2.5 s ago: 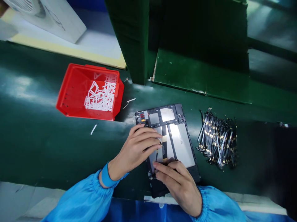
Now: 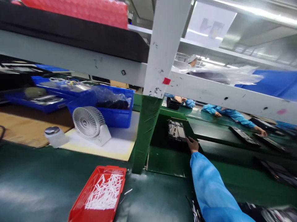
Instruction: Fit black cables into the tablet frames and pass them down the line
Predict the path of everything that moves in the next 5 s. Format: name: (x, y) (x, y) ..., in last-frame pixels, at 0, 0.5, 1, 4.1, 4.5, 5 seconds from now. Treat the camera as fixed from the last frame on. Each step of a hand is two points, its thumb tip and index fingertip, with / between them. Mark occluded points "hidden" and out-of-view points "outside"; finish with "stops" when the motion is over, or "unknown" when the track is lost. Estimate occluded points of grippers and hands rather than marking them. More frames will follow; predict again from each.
right hand: (186, 135)/(187, 134) outside outside outside unknown

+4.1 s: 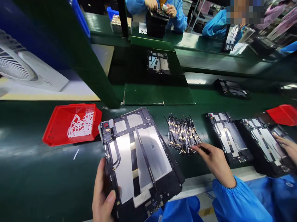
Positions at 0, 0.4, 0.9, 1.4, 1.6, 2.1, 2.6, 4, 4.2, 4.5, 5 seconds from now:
thin black flex cable: (189, 146) outside (143, 201) (148, 185) (140, 181) (135, 164) (122, 167) (105, 216) (107, 208) (110, 198) (114, 183)
left hand: (113, 182)/(102, 163) outside outside/(110, 216) unknown
right hand: (193, 146)/(196, 150) outside (128, 203)/(120, 204) (126, 197)/(124, 199) (125, 199)/(119, 204) (126, 192)/(122, 199) (125, 197)/(117, 202) unknown

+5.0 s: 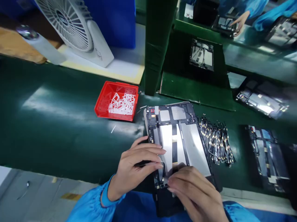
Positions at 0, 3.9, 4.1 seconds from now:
black and silver tablet frame: (179, 153) (201, 144) (219, 102)
thin black flex cable: (163, 168) (191, 146) (213, 94)
left hand: (161, 164)/(160, 163) (174, 191)/(155, 124) (146, 151)/(145, 110)
right hand: (174, 186)/(171, 187) (256, 163)/(239, 144) (273, 118)/(261, 108)

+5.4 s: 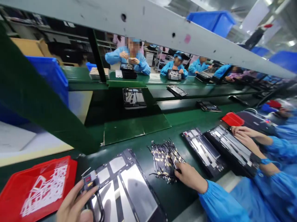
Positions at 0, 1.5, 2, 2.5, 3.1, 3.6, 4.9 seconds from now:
thin black flex cable: (174, 163) (139, 220) (143, 219) (142, 221) (124, 216) (113, 217) hidden
right hand: (175, 171)/(178, 174) outside outside outside outside outside outside

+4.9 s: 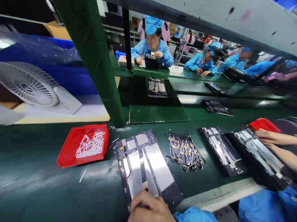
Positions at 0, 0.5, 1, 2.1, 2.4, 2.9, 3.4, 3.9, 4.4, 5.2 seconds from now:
black and silver tablet frame: (146, 171) (146, 171) (146, 171) (146, 171) (146, 171) (146, 171) (146, 171) (146, 171) (146, 171) (148, 179)
thin black flex cable: hidden hidden hidden (132, 188) (133, 185) (134, 181) (135, 179) (136, 170) (135, 168) (136, 181)

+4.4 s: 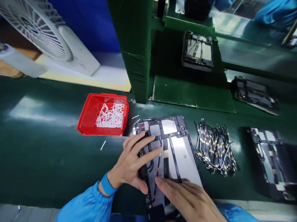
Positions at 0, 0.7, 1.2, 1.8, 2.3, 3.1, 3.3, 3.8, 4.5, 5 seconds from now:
black and silver tablet frame: (169, 165) (170, 175) (198, 133) (203, 49) (204, 46) stops
thin black flex cable: (159, 162) (158, 175) (187, 127) hidden hidden hidden hidden hidden hidden hidden
thin black flex cable: hidden hidden hidden hidden hidden (205, 158) (217, 170) outside (189, 195) (174, 178)
left hand: (152, 202)/(159, 151) (141, 184)/(133, 160) (123, 211)/(137, 153) (124, 168)/(130, 140) (134, 157)/(140, 138) (155, 161)/(156, 155) (152, 173)/(154, 167) outside outside/(150, 207) (145, 203)/(148, 205)

